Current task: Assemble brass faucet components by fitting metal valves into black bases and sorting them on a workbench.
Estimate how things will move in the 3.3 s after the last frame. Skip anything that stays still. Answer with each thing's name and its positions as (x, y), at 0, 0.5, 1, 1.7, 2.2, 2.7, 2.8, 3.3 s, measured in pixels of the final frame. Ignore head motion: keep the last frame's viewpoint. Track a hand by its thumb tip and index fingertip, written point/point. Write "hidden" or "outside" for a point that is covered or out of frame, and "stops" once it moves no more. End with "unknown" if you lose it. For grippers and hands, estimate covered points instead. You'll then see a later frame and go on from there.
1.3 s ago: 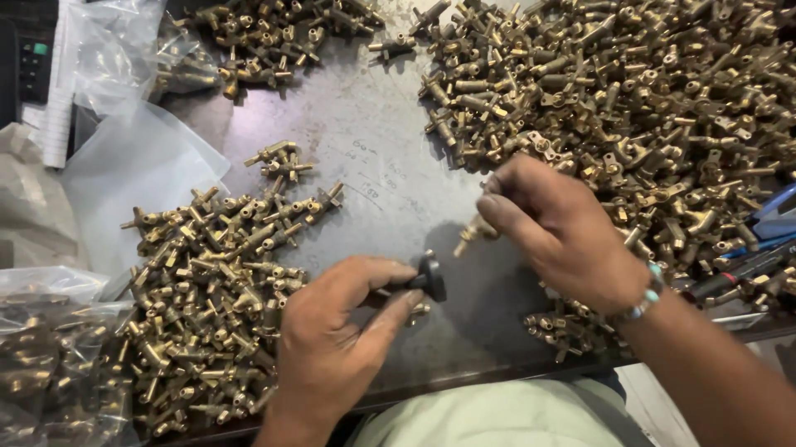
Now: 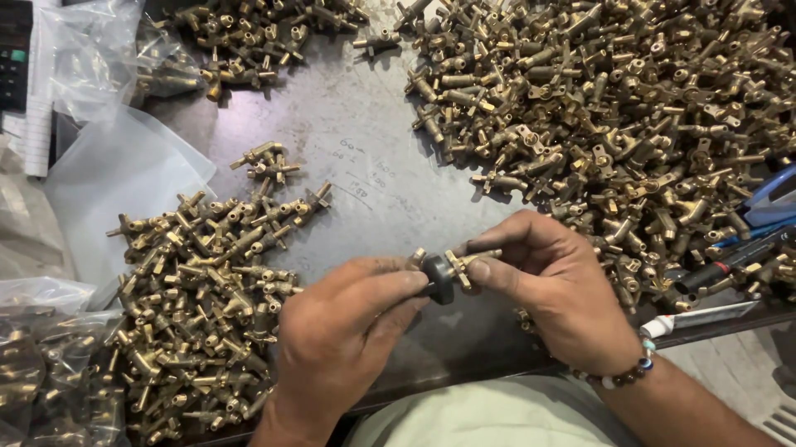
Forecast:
black round knob base: (437, 278) (433, 289) (432, 307) (402, 343) (428, 282) (438, 304) (440, 302) (397, 315)
brass valve: (461, 267) (453, 287) (450, 301) (436, 335) stops
brass valve: (499, 184) (499, 184) (499, 184) (488, 186) (472, 269) (459, 302) (462, 302) (470, 285)
left hand: (418, 301)/(415, 276) (414, 303)/(413, 280) (407, 325)/(409, 308) (381, 366)/(385, 343) (408, 308)/(402, 277) (419, 319)/(421, 294) (417, 321)/(417, 296) (373, 337)/(377, 312)
right hand: (481, 265)/(481, 250) (478, 296)/(479, 274) (467, 295)/(461, 292) (495, 197)/(507, 186) (499, 280)/(495, 255) (483, 318)/(480, 297) (479, 307)/(473, 292) (493, 255)/(492, 223)

